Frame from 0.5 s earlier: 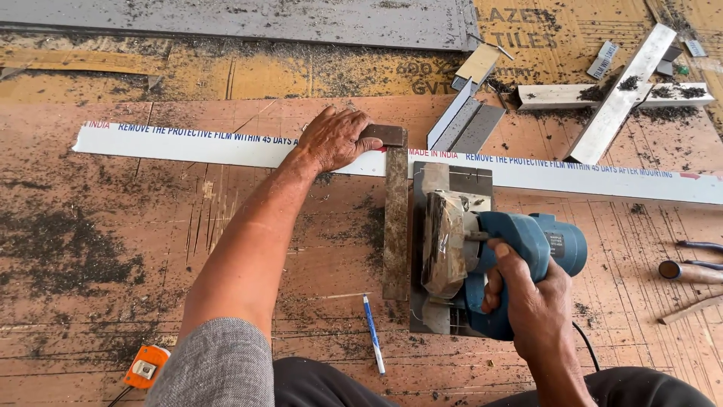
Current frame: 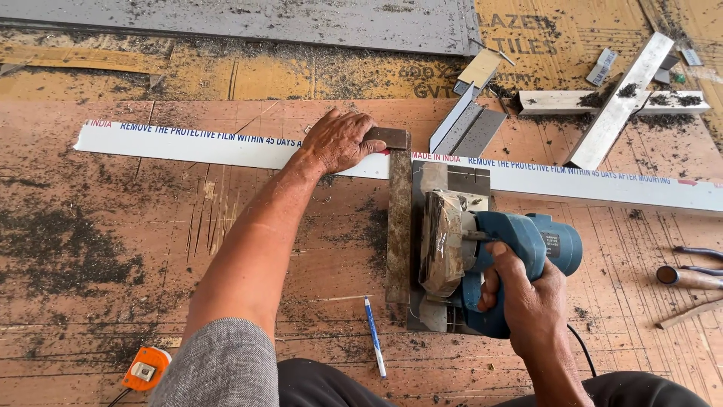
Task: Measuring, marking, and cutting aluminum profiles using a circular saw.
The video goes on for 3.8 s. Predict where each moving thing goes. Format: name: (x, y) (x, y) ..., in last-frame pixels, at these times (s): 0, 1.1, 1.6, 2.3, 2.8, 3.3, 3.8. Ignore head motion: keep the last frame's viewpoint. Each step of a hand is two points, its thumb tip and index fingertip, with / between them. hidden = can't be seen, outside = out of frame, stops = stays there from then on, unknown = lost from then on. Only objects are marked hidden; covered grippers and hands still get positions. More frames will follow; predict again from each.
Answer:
blue circular saw: (486, 245) (482, 241) (477, 231) (472, 209) (472, 192) (469, 175) (466, 152)
right hand: (499, 249)/(487, 251) (501, 241)/(492, 251) (497, 221)/(489, 234) (493, 197)/(490, 211) (493, 175)/(489, 190) (491, 151)/(489, 169) (485, 125)/(484, 143)

